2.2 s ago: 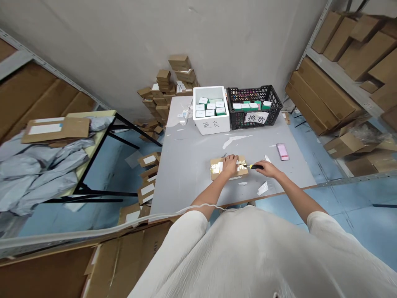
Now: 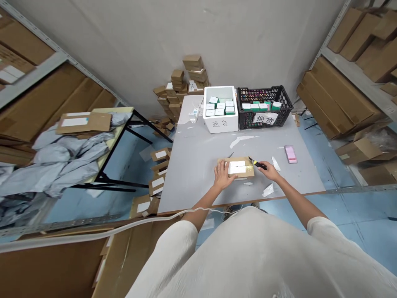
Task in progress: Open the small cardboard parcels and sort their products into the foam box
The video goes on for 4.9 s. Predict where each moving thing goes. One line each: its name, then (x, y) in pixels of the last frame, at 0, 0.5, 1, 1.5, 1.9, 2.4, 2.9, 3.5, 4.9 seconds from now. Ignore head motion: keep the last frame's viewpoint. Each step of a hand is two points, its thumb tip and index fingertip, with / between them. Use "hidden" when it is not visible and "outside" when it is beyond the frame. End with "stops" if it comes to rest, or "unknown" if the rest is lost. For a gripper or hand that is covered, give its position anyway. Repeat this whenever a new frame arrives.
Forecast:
small taped cardboard parcel: (236, 168) (243, 170) (244, 159) (247, 160) (250, 171) (249, 162) stops
yellow and black utility knife: (258, 164) (261, 158) (264, 166) (266, 165) (270, 159) (267, 157) (247, 161) (245, 161) (277, 161)
left hand: (236, 174)/(230, 162) (235, 172)/(227, 161) (233, 167)/(229, 160) (236, 172)/(230, 160) (235, 173)/(231, 162) (238, 170)/(235, 158) (236, 165)/(236, 158) (237, 166)/(237, 158) (239, 169)/(244, 162)
right hand: (258, 167)/(258, 164) (260, 160)/(261, 160) (260, 162)/(263, 163) (262, 162)/(265, 164) (268, 160)/(270, 161) (265, 154)/(267, 155) (248, 163)/(247, 163) (244, 163)/(245, 164) (278, 162)/(280, 164)

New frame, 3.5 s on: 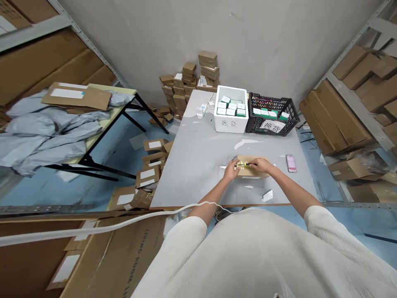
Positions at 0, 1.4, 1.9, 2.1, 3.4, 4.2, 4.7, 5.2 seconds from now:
yellow and black utility knife: (249, 165) (278, 169) (273, 172) (273, 169) (270, 172) (273, 173) (271, 172) (279, 166)
left hand: (239, 168)/(240, 161) (241, 172)/(247, 165) (250, 177)/(253, 168) (249, 177)/(254, 168) (249, 178)/(253, 169) (250, 167)/(254, 161) stops
right hand: (248, 166)/(248, 167) (279, 169)/(281, 172) (275, 174)/(275, 174) (275, 172)/(273, 172) (272, 175)/(271, 177) (275, 177)/(271, 173) (273, 175)/(270, 170) (278, 170)/(277, 165)

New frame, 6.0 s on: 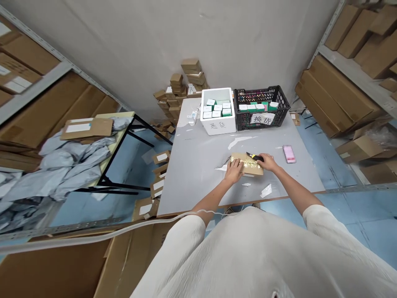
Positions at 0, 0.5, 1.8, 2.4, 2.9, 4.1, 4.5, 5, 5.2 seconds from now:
small taped cardboard parcel: (247, 165) (247, 162) (237, 167) stops
yellow and black utility knife: (256, 157) (256, 165) (262, 163) (258, 165) (262, 170) (263, 170) (261, 169) (264, 169) (266, 167)
left hand: (243, 173)/(244, 163) (242, 163)/(242, 159) (245, 177)/(248, 166) (245, 178)/(248, 169) (245, 178)/(248, 168) (244, 165)/(245, 156) stops
right hand: (257, 161)/(256, 158) (257, 168)/(259, 167) (262, 164)/(263, 167) (263, 165)/(262, 166) (262, 173)/(265, 174) (265, 173)/(263, 170) (262, 172)/(261, 168) (265, 171)/(264, 167) (266, 171)/(265, 167)

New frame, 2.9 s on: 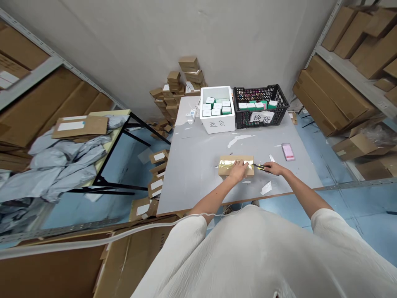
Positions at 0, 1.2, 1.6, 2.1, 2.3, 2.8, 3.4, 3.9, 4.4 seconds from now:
yellow and black utility knife: (262, 167) (262, 167) (260, 166) (263, 166) (264, 164) (266, 162) (263, 164) (265, 158) (253, 162)
left hand: (245, 175)/(247, 166) (243, 162)/(245, 153) (243, 163)/(245, 155) (243, 164)/(245, 157) (242, 165)/(245, 158) (242, 165)/(244, 159) (242, 164)/(244, 158) (243, 165)/(244, 159) (231, 174)/(224, 161)
right hand: (261, 170)/(264, 172) (264, 171)/(262, 167) (262, 170)/(260, 166) (264, 168)/(263, 164) (265, 168)/(264, 164) (268, 165)/(267, 161) (264, 167)/(263, 164) (266, 162)/(266, 158) (254, 165)/(254, 164)

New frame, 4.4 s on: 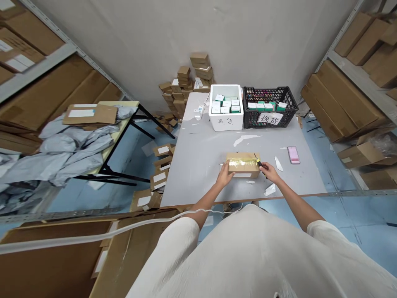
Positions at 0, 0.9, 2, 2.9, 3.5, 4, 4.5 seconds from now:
small taped cardboard parcel: (243, 165) (242, 168) (242, 171) (244, 171) (245, 175) stops
yellow and black utility knife: (259, 163) (268, 159) (260, 171) stops
left hand: (235, 173)/(229, 160) (232, 167)/(226, 160) (229, 167)/(226, 163) (232, 178)/(229, 169) (233, 189)/(238, 176) (229, 186)/(232, 170) (232, 188)/(235, 162)
right hand: (260, 165)/(259, 164) (265, 160)/(266, 160) unknown

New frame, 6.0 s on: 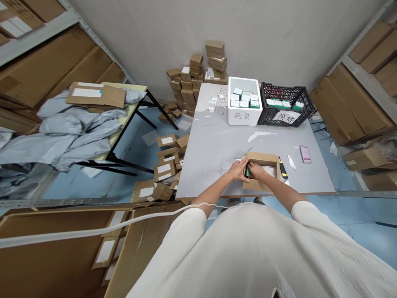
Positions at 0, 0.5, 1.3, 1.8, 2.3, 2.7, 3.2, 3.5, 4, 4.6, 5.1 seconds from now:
small taped cardboard parcel: (262, 172) (260, 173) (260, 173) (260, 172) (258, 172) (256, 173) (257, 173) (259, 173) (254, 162) (230, 145) (219, 140)
green and white product box: (248, 171) (250, 169) (262, 158) (269, 149) (281, 139) (276, 145) stops
left hand: (250, 182)/(249, 157) (249, 183)/(248, 158) (247, 183)/(247, 157) (247, 182)/(246, 157) (245, 183)/(244, 158) (244, 185)/(243, 161) (244, 185)/(243, 162) (246, 181)/(240, 159) (242, 171)/(234, 150) (220, 155)/(209, 138) (209, 146)/(201, 137)
right hand: (250, 176)/(247, 167) (254, 175)/(251, 167) (262, 161)/(265, 152) (269, 149)/(274, 140) (280, 139)/(287, 134) (274, 148)/(279, 144) (276, 157)/(279, 154) (268, 170)/(274, 166) (266, 162)/(271, 158) (242, 144)/(242, 138) (232, 143)/(232, 136)

